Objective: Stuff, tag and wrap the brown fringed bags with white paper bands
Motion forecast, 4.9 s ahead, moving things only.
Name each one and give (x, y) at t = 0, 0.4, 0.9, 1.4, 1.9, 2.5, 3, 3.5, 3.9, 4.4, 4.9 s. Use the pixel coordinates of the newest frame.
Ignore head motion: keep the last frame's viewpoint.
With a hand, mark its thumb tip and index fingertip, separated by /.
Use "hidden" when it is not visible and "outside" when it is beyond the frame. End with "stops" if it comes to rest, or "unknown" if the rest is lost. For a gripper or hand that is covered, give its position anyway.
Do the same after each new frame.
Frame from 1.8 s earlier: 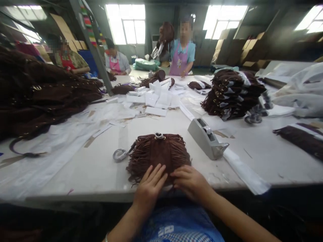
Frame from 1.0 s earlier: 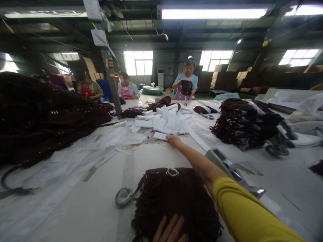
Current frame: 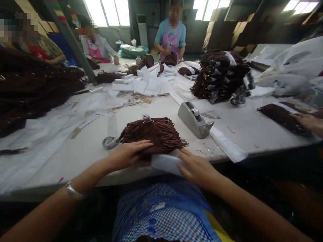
brown fringed bag: (151, 136) (151, 139) (150, 136) (151, 135) (151, 136) (150, 137) (149, 138) (146, 139) (144, 138) (147, 140) (148, 138)
white foam stuffing pad: (168, 164) (138, 202) (147, 153) (149, 159) (148, 156) (146, 156) hidden hidden hidden hidden hidden
left hand: (140, 153)/(152, 145) (140, 148)/(152, 142) (132, 148)/(153, 142) (126, 148)/(149, 143) (128, 149)/(148, 142) (138, 160)/(150, 145) (151, 162)/(157, 151) (157, 164)/(163, 155) (155, 156)/(159, 153) (156, 145)/(155, 129) (157, 149)/(157, 133)
right hand: (178, 164)/(179, 162) (160, 190)/(150, 188) (164, 157)/(158, 154) (167, 162)/(160, 159) (165, 160)/(159, 158) (159, 157)/(156, 157) (173, 157)/(166, 153) (163, 150)/(155, 139) (154, 129)/(148, 117) (157, 133)/(148, 130) (217, 120)/(218, 120)

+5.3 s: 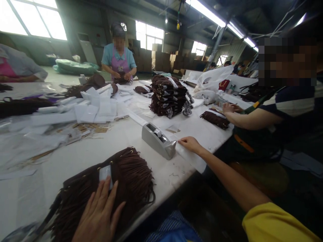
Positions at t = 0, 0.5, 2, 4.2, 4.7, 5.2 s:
brown fringed bag: (103, 196) (105, 198) (98, 202) (104, 200) (100, 188) (104, 176)
white paper band: (192, 156) (165, 133) (104, 191) (107, 194) (97, 191) (108, 185)
left hand: (121, 205)/(118, 183) (119, 199)/(115, 177) (109, 205)/(122, 184) (106, 222)/(113, 197) (93, 214)/(103, 182) (107, 198)/(106, 167)
right hand: (178, 141)/(181, 146) (160, 135)/(162, 118) (91, 169)/(98, 166) unknown

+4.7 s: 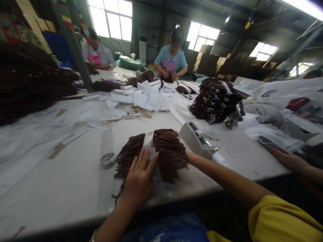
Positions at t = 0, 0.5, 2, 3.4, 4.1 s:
brown fringed bag: (151, 157) (154, 150) (157, 154) (160, 157) (159, 158)
white paper band: (151, 158) (157, 157) (161, 171) (165, 177) (168, 187)
left hand: (143, 173)/(156, 154) (152, 168)/(158, 144) (150, 172)/(163, 153) (156, 179)/(168, 164) (160, 178)/(166, 165)

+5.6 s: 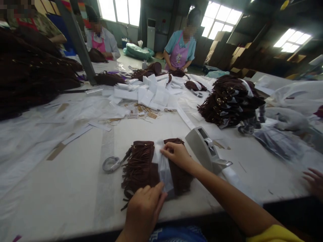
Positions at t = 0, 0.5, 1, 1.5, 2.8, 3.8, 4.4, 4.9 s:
white paper band: (164, 169) (162, 165) stops
left hand: (163, 192)/(163, 185) (171, 178)/(171, 161) (169, 181)/(169, 160) (171, 184)/(171, 160) (172, 185)/(169, 161) (173, 184)/(168, 160) (172, 183)/(169, 161) (171, 185)/(170, 163)
right hand: (161, 151)/(164, 153) (161, 148)/(164, 153) (181, 142)/(181, 138) (236, 157)/(225, 159) (242, 180)/(236, 177) (156, 149)/(156, 143) (160, 140)/(159, 142) (161, 141)/(159, 141)

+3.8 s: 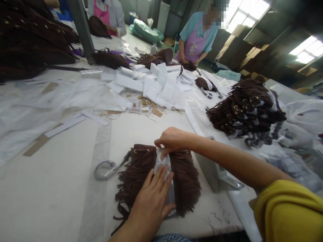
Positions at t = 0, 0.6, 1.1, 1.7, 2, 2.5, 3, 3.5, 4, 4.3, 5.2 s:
brown fringed bag: (159, 182) (159, 182) (161, 185) (167, 186) (169, 191) (166, 188) (168, 192) (169, 198) (169, 192) stops
white paper band: (165, 175) (165, 174) (165, 174) (165, 179) (165, 179) (167, 181) (168, 185) (171, 190) (170, 181) stops
left hand: (176, 203)/(173, 174) (174, 200)/(174, 175) (174, 204)/(176, 180) (151, 227)/(164, 217) (153, 226)/(161, 213) (166, 208)/(170, 190) (160, 192)/(164, 176) (164, 202)/(168, 195) (139, 183)/(151, 179) (107, 184)/(113, 190) (122, 205)/(112, 208)
right hand: (160, 157)/(160, 148) (166, 148)/(164, 148) (168, 150)/(165, 148) (189, 222)/(179, 220) (193, 220)/(186, 218) (193, 209)/(189, 196) (184, 204)/(181, 190) (177, 200)/(172, 188) (172, 210)/(165, 195) stops

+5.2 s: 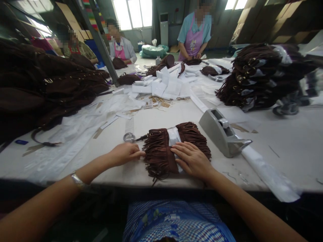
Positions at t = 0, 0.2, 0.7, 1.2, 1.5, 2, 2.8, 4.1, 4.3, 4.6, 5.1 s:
brown fringed bag: (175, 150) (175, 150) (177, 148) (177, 149) (176, 147) (175, 150) (174, 147) (170, 149) (169, 152) (170, 152) (166, 153)
white paper band: (175, 143) (175, 143) (175, 143) (175, 143) (175, 143) (175, 143) (179, 148) (172, 149) (172, 153) stops
left hand: (143, 155)/(138, 160) (145, 157)/(142, 158) (149, 154)/(150, 149) (133, 159)/(128, 161) (160, 168)/(168, 166) (139, 161)/(142, 160) (150, 163)/(152, 157) (143, 159)/(148, 151) (140, 164)/(145, 158) (138, 161)/(142, 154) (173, 161)/(171, 144)
right hand: (177, 159)/(170, 150) (177, 159)/(170, 150) (178, 159)/(171, 150) (178, 159)/(171, 149) (178, 159)/(171, 150) (181, 158)/(174, 149) (214, 158)/(204, 151) (205, 161)/(197, 148) (207, 164)/(200, 154) (213, 160)/(201, 146) (181, 151)/(178, 139)

